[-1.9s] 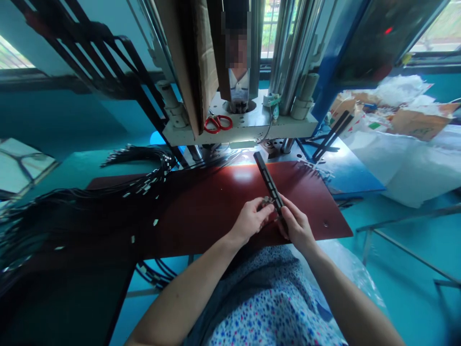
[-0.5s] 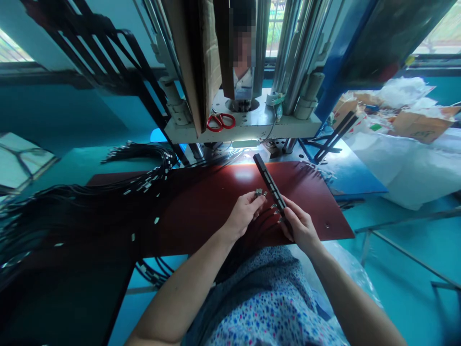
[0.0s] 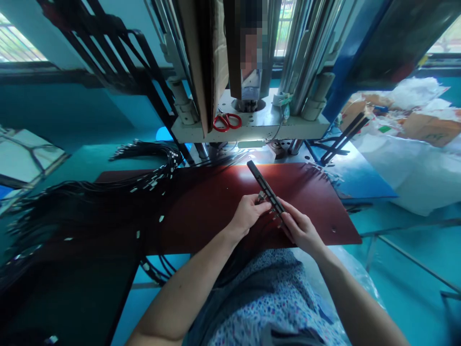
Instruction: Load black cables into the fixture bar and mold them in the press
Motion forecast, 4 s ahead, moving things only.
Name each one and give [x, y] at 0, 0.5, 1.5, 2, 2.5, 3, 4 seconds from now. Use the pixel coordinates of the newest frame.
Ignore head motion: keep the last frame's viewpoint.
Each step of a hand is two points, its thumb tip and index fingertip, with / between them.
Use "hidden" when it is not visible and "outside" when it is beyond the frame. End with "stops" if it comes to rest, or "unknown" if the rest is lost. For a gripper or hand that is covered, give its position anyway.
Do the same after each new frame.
bunch of black cables: [257, 234] [256, 232] [255, 235] [252, 233] [252, 233] [252, 231] [245, 230]
left hand: [275, 204]/[272, 206] [260, 193]/[254, 198] [263, 196]/[261, 209] [245, 181]/[248, 190] [263, 192]/[255, 198] [242, 180]/[245, 189] [244, 171]/[243, 174]

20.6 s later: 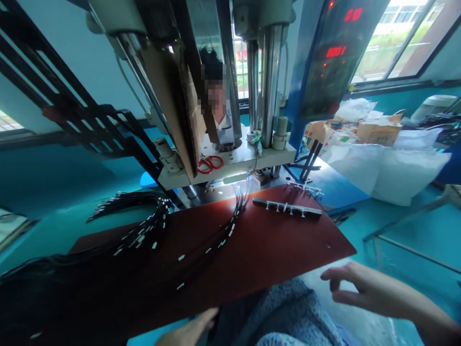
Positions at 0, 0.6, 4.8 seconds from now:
left hand: [216, 292]/[210, 272] [278, 222]/[262, 198] unknown
right hand: [329, 282]/[321, 276] [288, 194]/[287, 200] outside/[235, 335]

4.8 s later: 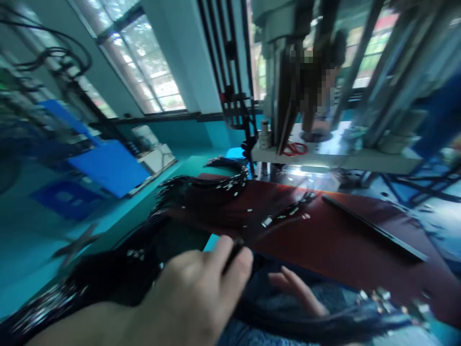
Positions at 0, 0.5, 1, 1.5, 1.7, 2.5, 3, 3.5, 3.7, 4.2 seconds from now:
black fixture bar: [375, 229] [375, 229] [375, 229] [375, 229] [371, 221] [385, 233] [378, 228] [389, 229] [387, 229] [372, 228]
bunch of black cables: [295, 319] [354, 276] [357, 252] [358, 246] [356, 245] [345, 238] [347, 241] [348, 228] [347, 235] [345, 235]
left hand: [217, 278]/[257, 245] [292, 260]/[304, 251] [377, 267]/[383, 267] [398, 264]/[390, 264] [394, 262]/[383, 257] [388, 260]/[371, 254] [382, 260]/[372, 255] [384, 233]/[373, 237] [394, 252]/[375, 248] [382, 247]/[375, 247]
right hand: [312, 310]/[291, 271] [346, 260]/[331, 253] [400, 231]/[380, 216] [372, 221]/[355, 212] [385, 220]/[366, 211] [402, 249]/[381, 244] [391, 248]/[375, 236] [402, 250]/[386, 239] [401, 250]/[388, 237] [387, 245]/[374, 234]

